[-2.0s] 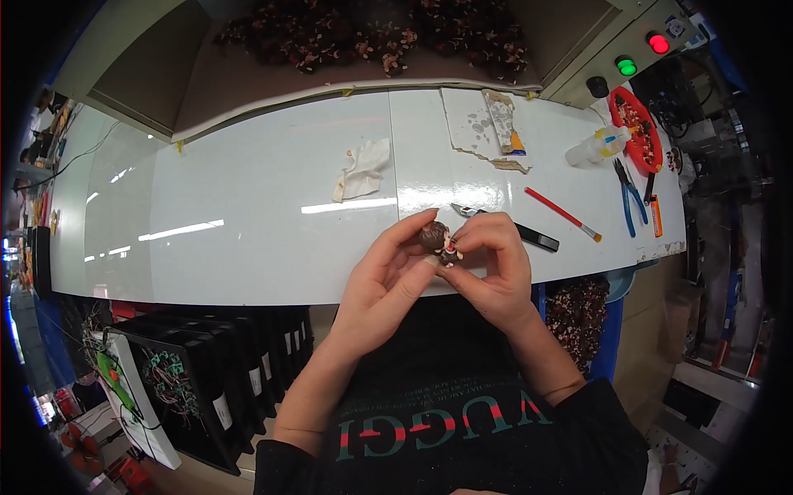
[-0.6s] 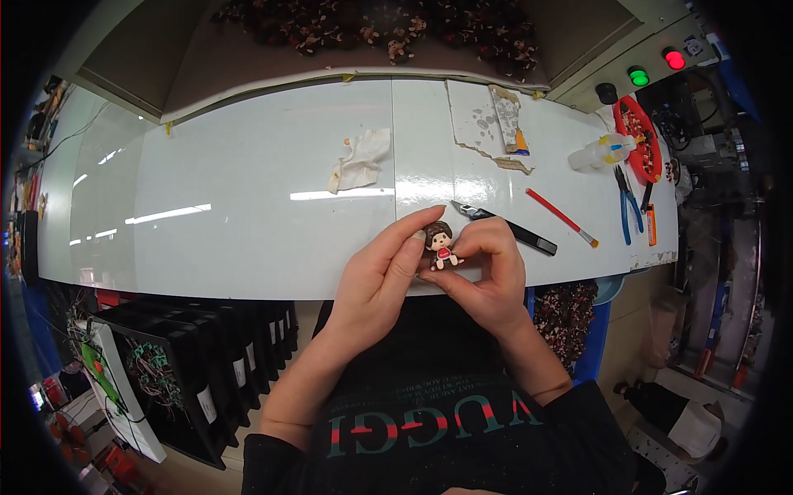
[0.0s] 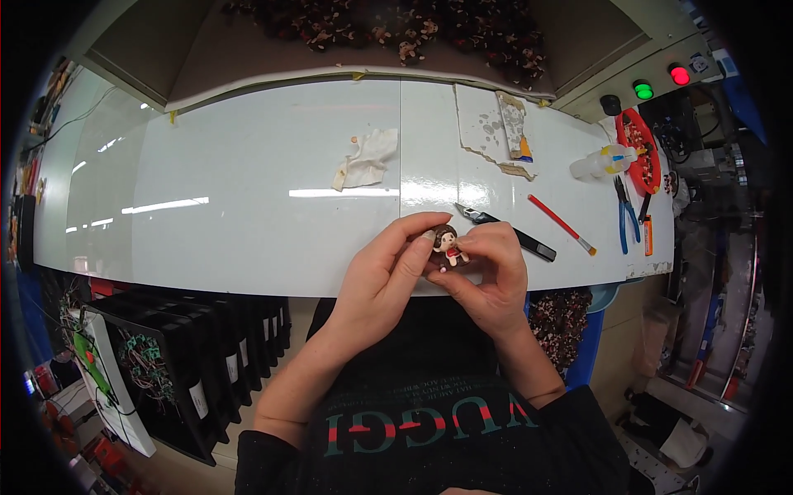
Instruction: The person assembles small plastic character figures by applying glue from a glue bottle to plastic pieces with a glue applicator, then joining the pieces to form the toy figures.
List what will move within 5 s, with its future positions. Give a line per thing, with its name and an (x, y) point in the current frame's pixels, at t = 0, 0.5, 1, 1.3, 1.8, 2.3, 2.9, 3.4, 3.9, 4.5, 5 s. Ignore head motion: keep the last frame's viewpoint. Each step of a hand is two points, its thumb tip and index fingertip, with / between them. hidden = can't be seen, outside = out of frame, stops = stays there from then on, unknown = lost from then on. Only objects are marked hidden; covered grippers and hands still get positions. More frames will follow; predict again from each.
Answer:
small brown-haired doll figurine: (447, 246) (440, 254) (453, 256) (453, 259) (492, 269) (538, 242) (543, 208) (543, 209) (513, 210) (521, 210) (493, 200)
left hand: (423, 242)/(442, 221) (420, 252)/(437, 227) (430, 249)/(442, 247) (432, 248)/(444, 253) (470, 240)/(479, 253) (510, 238)/(500, 205) (534, 194)/(506, 162) (525, 190)/(503, 172) (517, 190)/(503, 179) (520, 198)/(512, 181) (497, 214)/(499, 176)
right hand: (430, 275)/(462, 245) (427, 284)/(455, 245) (437, 293)/(469, 239) (436, 296)/(469, 243) (459, 294)/(495, 259) (556, 294)/(577, 258) (570, 271)/(565, 257) (574, 259)/(572, 257) (608, 296)/(602, 286) (659, 150)/(663, 149) (681, 158)/(682, 157)

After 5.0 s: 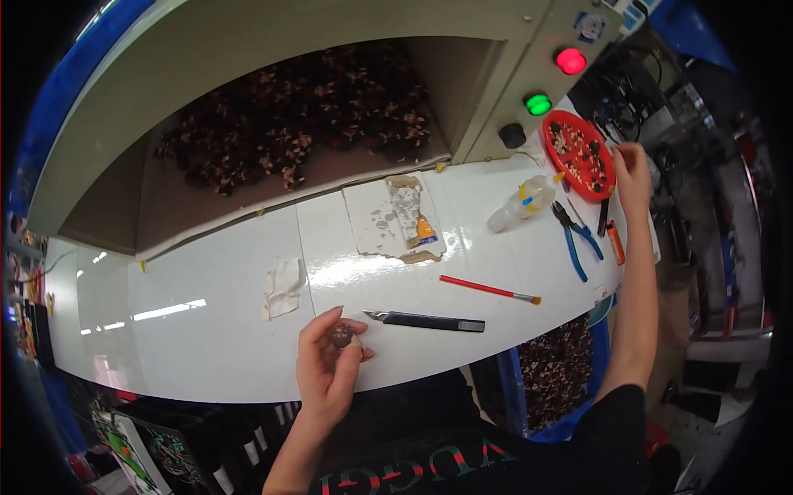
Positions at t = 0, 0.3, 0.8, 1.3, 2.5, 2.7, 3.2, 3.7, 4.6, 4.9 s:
small brown-haired doll figurine: (341, 337) (340, 351) (320, 360) (308, 364) (307, 363) (304, 361) (306, 369) (312, 370) (319, 369) (297, 361)
tiny red bow piece: hidden hidden (370, 351) (357, 349) (347, 347) (342, 346) (355, 356) (362, 359) (355, 324) (353, 314)
black utility knife: (426, 322) (426, 322) (426, 322) (426, 322) (426, 322) (426, 322) (426, 322) (426, 322) (385, 323) (408, 331)
left hand: (351, 345)/(342, 315) (347, 363)/(340, 328) (324, 376)/(318, 340) (315, 377)/(307, 342) (307, 376)/(313, 350) (305, 378)/(312, 350) (316, 385)/(304, 353) (321, 381)/(309, 355) (319, 382)/(317, 350) (282, 365)/(294, 330)
right hand: (616, 150)/(618, 147) (553, 283)/(555, 270) (342, 371)/(333, 348) (323, 366)/(319, 340) (316, 364)/(310, 356) (308, 363)/(303, 352) (328, 374)/(318, 365) (337, 375)/(324, 367) (345, 334)/(344, 325) (491, 292)/(509, 271)

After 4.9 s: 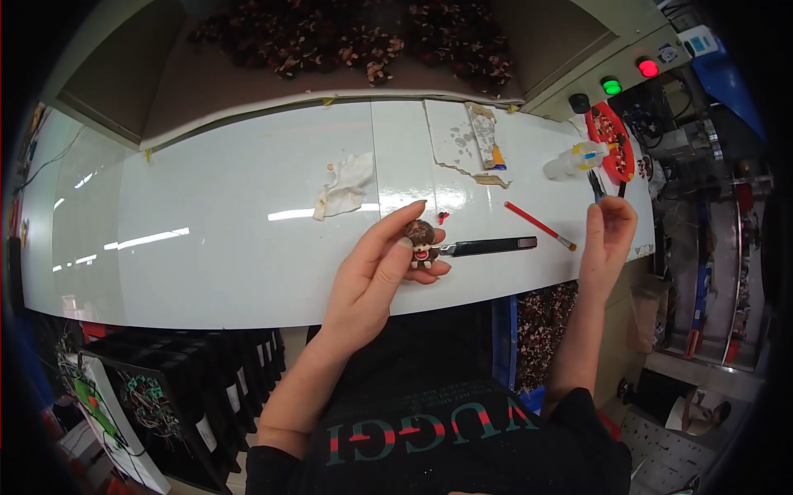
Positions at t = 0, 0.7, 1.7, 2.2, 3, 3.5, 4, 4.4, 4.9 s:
glue bottle with blue needle tip: (559, 167) (569, 171) (561, 218) (522, 262) (519, 261) (517, 265) (518, 268) (522, 269) (526, 264)
left hand: (403, 247)/(417, 207) (392, 248)/(417, 209) (432, 271)/(428, 228) (428, 274)/(427, 231) (425, 273)/(426, 233) stops
right hand: (585, 210)/(598, 196) (562, 177)/(587, 170) (537, 219)/(551, 203) (494, 297)/(518, 254) (487, 290)/(517, 253) (487, 294)/(518, 260) (487, 295)/(518, 261) (491, 297)/(523, 261) (494, 296)/(523, 259)

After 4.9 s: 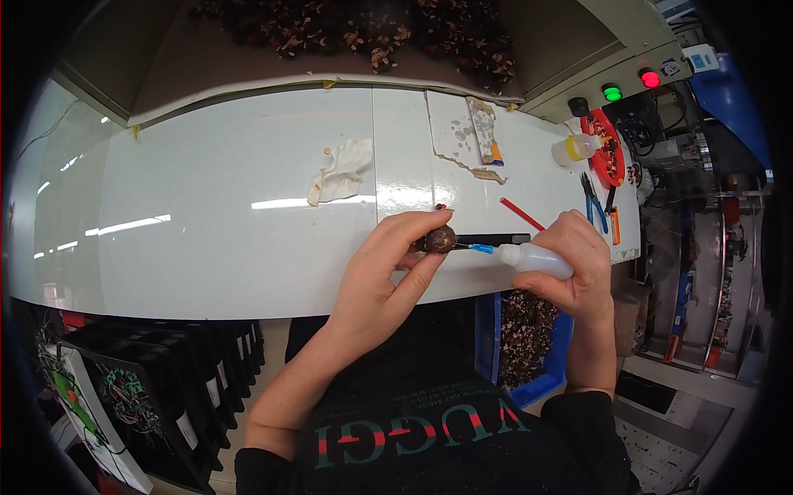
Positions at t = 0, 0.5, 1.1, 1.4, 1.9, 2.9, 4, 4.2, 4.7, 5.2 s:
small brown-haired doll figurine: (436, 240) (436, 245) (439, 245) (419, 228) (423, 233) (405, 240) (434, 245) (433, 246) (432, 247) (446, 251)
tiny red bow piece: (441, 207) (441, 207) (441, 207) (441, 207) (439, 214) (432, 232) (438, 228) (439, 230) (435, 231) (461, 249)
glue bottle with blue needle tip: (534, 259) (529, 259) (568, 192) (556, 182) stops
left hand: (433, 259)/(442, 214) (429, 263)/(447, 215) (432, 268)/(448, 214) (428, 252)/(422, 201) (430, 254)/(416, 207) (411, 260)/(404, 222) (432, 266)/(423, 228) (430, 265)/(422, 229) (427, 267)/(420, 231) (444, 268)/(446, 228)
right hand: (506, 289)/(536, 252) (501, 290)/(527, 251) (546, 207)/(554, 186) (562, 192)/(574, 178) (457, 221)/(447, 210) (438, 235)/(434, 220) (449, 261)/(459, 235) (449, 259)/(457, 235) (443, 260)/(452, 236) (477, 249)/(484, 235)

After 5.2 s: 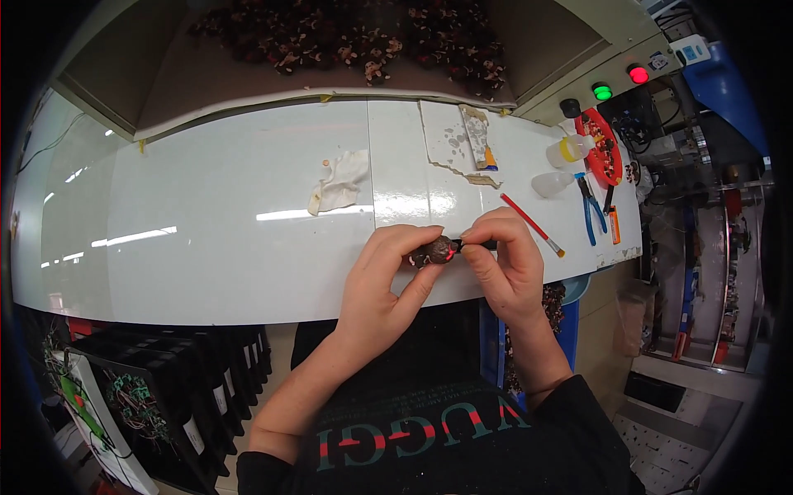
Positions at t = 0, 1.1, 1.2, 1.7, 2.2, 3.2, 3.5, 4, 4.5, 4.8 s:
small brown-haired doll figurine: (434, 252) (427, 246) (433, 248) (463, 264) (573, 334) hidden hidden hidden hidden hidden
small brown-haired doll figurine: hidden hidden hidden hidden hidden hidden (473, 157) (476, 243) (464, 251) (460, 251)
tiny red bow piece: (451, 251) (433, 232) (436, 228) (459, 239) hidden hidden hidden hidden hidden hidden
black utility knife: (483, 245) (483, 245) (483, 245) (483, 245) (483, 245) (483, 245) (492, 212) stops
left hand: (434, 270)/(432, 232) (432, 265)/(424, 214) (439, 269)/(430, 212) (468, 290)/(452, 225) (468, 303)/(471, 245) outside (480, 161)/(462, 128) (467, 252)/(460, 211) (451, 264)/(456, 217) (447, 264)/(452, 218)
right hand: (463, 250)/(469, 237) (439, 276)/(457, 236) (436, 281)/(453, 237) (466, 292)/(473, 239) (572, 354)/(575, 322) (546, 245)/(550, 230) (531, 228)/(536, 206) (471, 275)/(485, 244) (458, 277)/(473, 250) (454, 278)/(471, 252)

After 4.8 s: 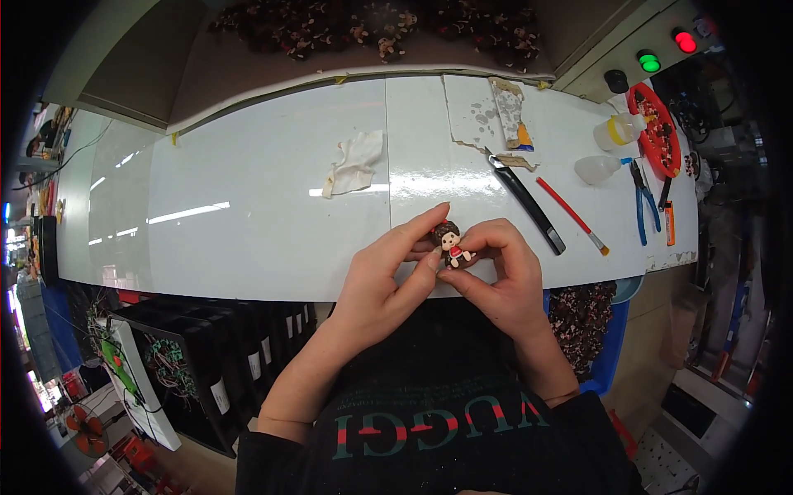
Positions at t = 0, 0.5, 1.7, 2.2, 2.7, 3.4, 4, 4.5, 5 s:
small brown-haired doll figurine: (451, 245) (449, 258) (485, 262) (433, 278) (403, 274) (402, 274) (411, 274) (402, 265) (417, 271)
glue bottle with blue needle tip: (597, 168) (597, 168) (597, 168) (613, 169) (550, 272) (516, 270) (509, 274) (598, 168) (578, 175)
left hand: (433, 260)/(442, 206) (458, 288)/(450, 212) (489, 299)/(479, 205) (439, 304)/(431, 234) (415, 313)/(414, 238) (414, 312)/(415, 234) (419, 310)/(420, 237) (415, 299)/(412, 227) (421, 300)/(407, 201)
right hand: (444, 276)/(464, 247) (457, 278)/(469, 241) (527, 269)/(544, 226) (592, 181)/(600, 167) (491, 307)/(514, 260) (475, 301)/(493, 259) (481, 300)/(501, 260) (581, 179)/(590, 159) (454, 282)/(476, 222)

